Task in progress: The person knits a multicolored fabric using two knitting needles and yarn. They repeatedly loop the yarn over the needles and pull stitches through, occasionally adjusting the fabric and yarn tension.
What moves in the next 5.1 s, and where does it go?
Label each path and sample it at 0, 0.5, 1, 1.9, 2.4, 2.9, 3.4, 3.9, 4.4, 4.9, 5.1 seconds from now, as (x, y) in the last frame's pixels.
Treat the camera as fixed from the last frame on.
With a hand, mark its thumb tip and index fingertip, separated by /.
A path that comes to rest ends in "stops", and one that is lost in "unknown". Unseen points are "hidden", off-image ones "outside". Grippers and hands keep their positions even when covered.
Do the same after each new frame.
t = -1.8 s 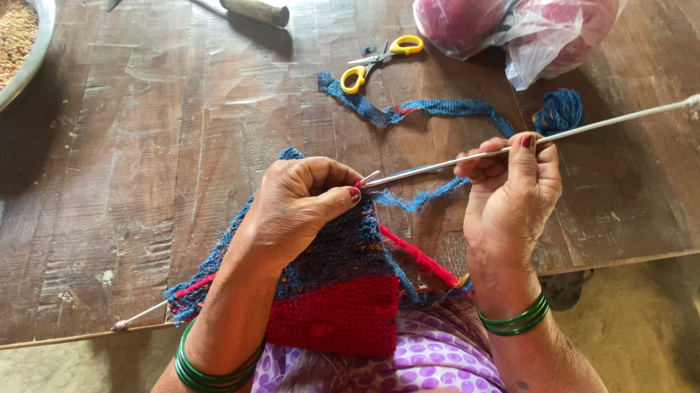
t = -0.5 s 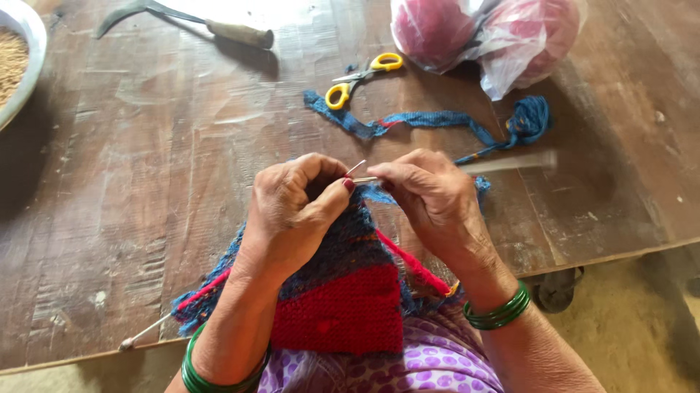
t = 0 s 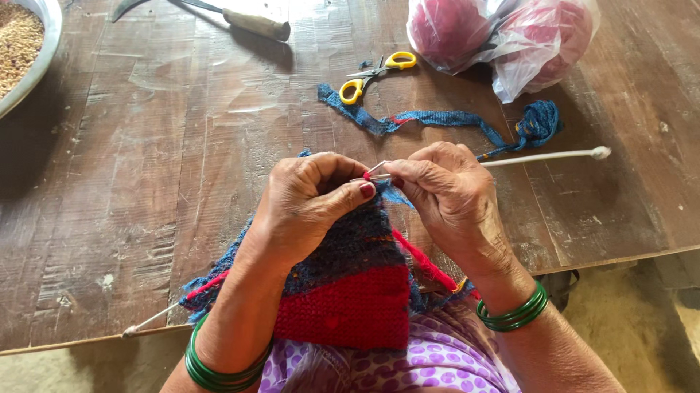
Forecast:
blue and red knitted fabric: (334, 271) (335, 261) (346, 260) (345, 268) (342, 272) (339, 285) (332, 295) (332, 289) (348, 280) (354, 279) (364, 267)
white knitting needle: (487, 164) (442, 150) (456, 158) (462, 190) (422, 177) (415, 214) (517, 232) (446, 231) (487, 222) (489, 205) (500, 198)
white knitting needle: (227, 275) (243, 256) (259, 249) (249, 276) (242, 280) (247, 288) (243, 298) (250, 288) (256, 282) (272, 295) (277, 277)
red yarn strand: (427, 262) (361, 203) (364, 209) (427, 227) (443, 256) (464, 212) (465, 292) (433, 269) (439, 265) (444, 257) (442, 247)
left hand: (367, 188)/(366, 178) (330, 173)/(329, 167) (334, 181)/(334, 170) (360, 199)/(358, 194) (352, 206)/(349, 199) (367, 228)/(370, 216) (373, 242)/(377, 234) (355, 225)/(364, 218) (358, 199)/(347, 197) (384, 220)/(378, 196) (376, 216)/(370, 202)
right hand: (391, 178)/(385, 162) (371, 206)/(370, 181) (368, 211)/(362, 181) (408, 192)/(404, 185) (413, 185)/(399, 194) (395, 198)/(412, 192) (343, 202)/(357, 193) (388, 235)/(392, 226) (397, 208)/(404, 215) (399, 185)/(400, 181) (410, 170)/(409, 178)

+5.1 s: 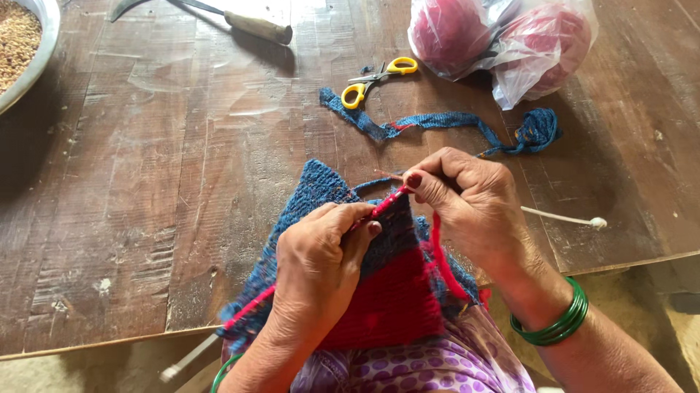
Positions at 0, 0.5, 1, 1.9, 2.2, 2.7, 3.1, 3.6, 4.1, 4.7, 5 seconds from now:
blue and red knitted fabric: (366, 273) (358, 284) (340, 277) (333, 277) (347, 279) (363, 273) (359, 280) (366, 289) (363, 291) (379, 290) (374, 291)
white knitting needle: (498, 203) (473, 216) (497, 209) (533, 187) (491, 196) (477, 186) (492, 214) (445, 222) (444, 243) (535, 208) (554, 171)
white knitting needle: (279, 284) (267, 274) (256, 263) (251, 264) (266, 254) (275, 261) (272, 268) (284, 276) (270, 280) (283, 276) (277, 275)
red yarn strand: (440, 251) (433, 277) (425, 251) (421, 254) (429, 258) (433, 260) (469, 257) (462, 245) (454, 259) (492, 267) (483, 259)
left hand: (378, 221)/(372, 207) (389, 205)/(385, 197) (374, 202)/(380, 189) (371, 210)/(380, 205) (388, 218)/(389, 208) (391, 206)/(390, 200) (396, 217)/(403, 211) (416, 230)/(414, 231) (403, 225)/(407, 227) (403, 234)/(420, 229) (409, 233)/(414, 227)
right hand: (410, 176)/(408, 183) (407, 193)/(395, 192) (425, 194)/(415, 184) (418, 214)/(408, 193) (417, 204)/(410, 185) (420, 224)/(412, 203) (454, 217)/(444, 225) (434, 187)/(428, 199) (439, 246)/(444, 239) (462, 241)/(457, 236) (458, 235)/(463, 223)

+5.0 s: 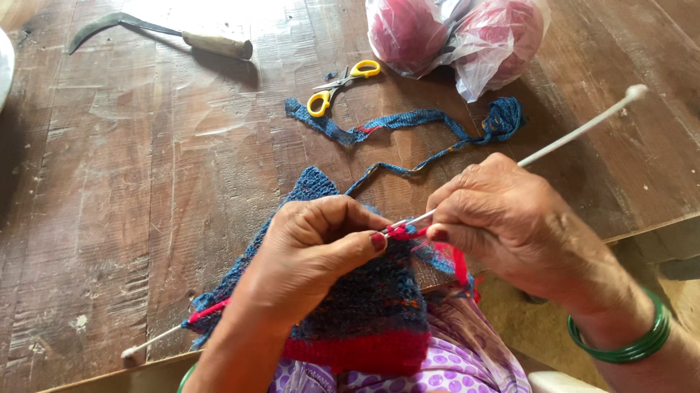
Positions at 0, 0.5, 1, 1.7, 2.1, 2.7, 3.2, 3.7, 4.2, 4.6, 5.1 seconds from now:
blue and red knitted fabric: (352, 300) (377, 271) (364, 273) (347, 277) (343, 277) (349, 283) (339, 286) (348, 293) (356, 297) (357, 307) (351, 292)
white knitting needle: (518, 166) (473, 234) (502, 214) (482, 216) (532, 203) (516, 182) (533, 180) (471, 204) (443, 240) (455, 234) (473, 223)
white knitting needle: (252, 293) (286, 277) (280, 279) (256, 279) (251, 282) (257, 270) (250, 277) (264, 275) (266, 286) (273, 291) (267, 281)
red yarn strand: (457, 260) (447, 262) (425, 241) (442, 253) (428, 246) (445, 259) (455, 274) (454, 269) (463, 251) (468, 301) (470, 276)
left hand: (383, 238)/(388, 232) (384, 195)/(373, 188) (386, 199)/(387, 190) (372, 202)/(380, 193) (366, 205)/(377, 200) (382, 220)/(377, 212) (372, 233)/(377, 222) (386, 237)/(385, 228) (397, 240)/(394, 237) (406, 246)/(402, 244) (367, 216)/(387, 213)
right hand: (430, 236)/(435, 224) (416, 205)/(410, 214) (416, 194)/(420, 202) (416, 196)/(422, 204) (414, 204)/(428, 211) (418, 214)/(435, 216) (412, 218)/(435, 220) (407, 225)/(415, 233) (414, 195)/(422, 207) (371, 250)/(392, 232) (421, 226)/(421, 223)

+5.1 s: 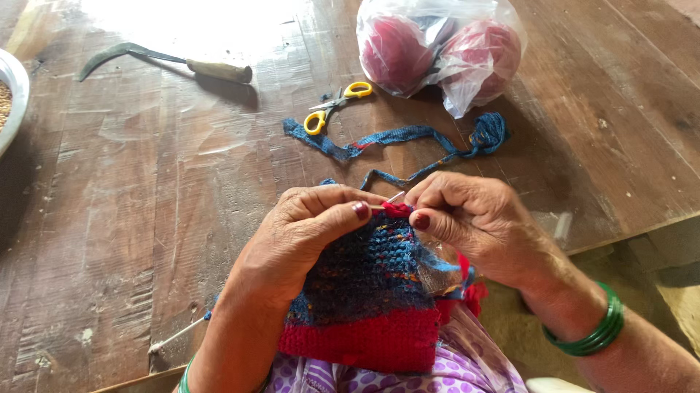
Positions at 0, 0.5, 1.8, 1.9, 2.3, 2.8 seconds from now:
blue and red knitted fabric: (352, 286) (366, 277) (368, 269) (369, 270) (365, 274) (355, 277)
white knitting needle: (465, 218) (494, 206) (490, 210) (485, 212) (472, 216) (467, 221)
red yarn strand: (464, 267) (463, 276) (435, 245) (433, 247) stops
left hand: (366, 213)/(385, 211) (371, 189)/(366, 190) (370, 221)/(374, 202) (376, 216)/(376, 203) (374, 213)/(378, 200) (365, 214)/(371, 206)
right hand: (417, 222)/(417, 220) (400, 197)/(411, 211) (407, 186)/(407, 191) (402, 191)/(402, 199) (402, 191)/(398, 186) (400, 197)/(391, 192)

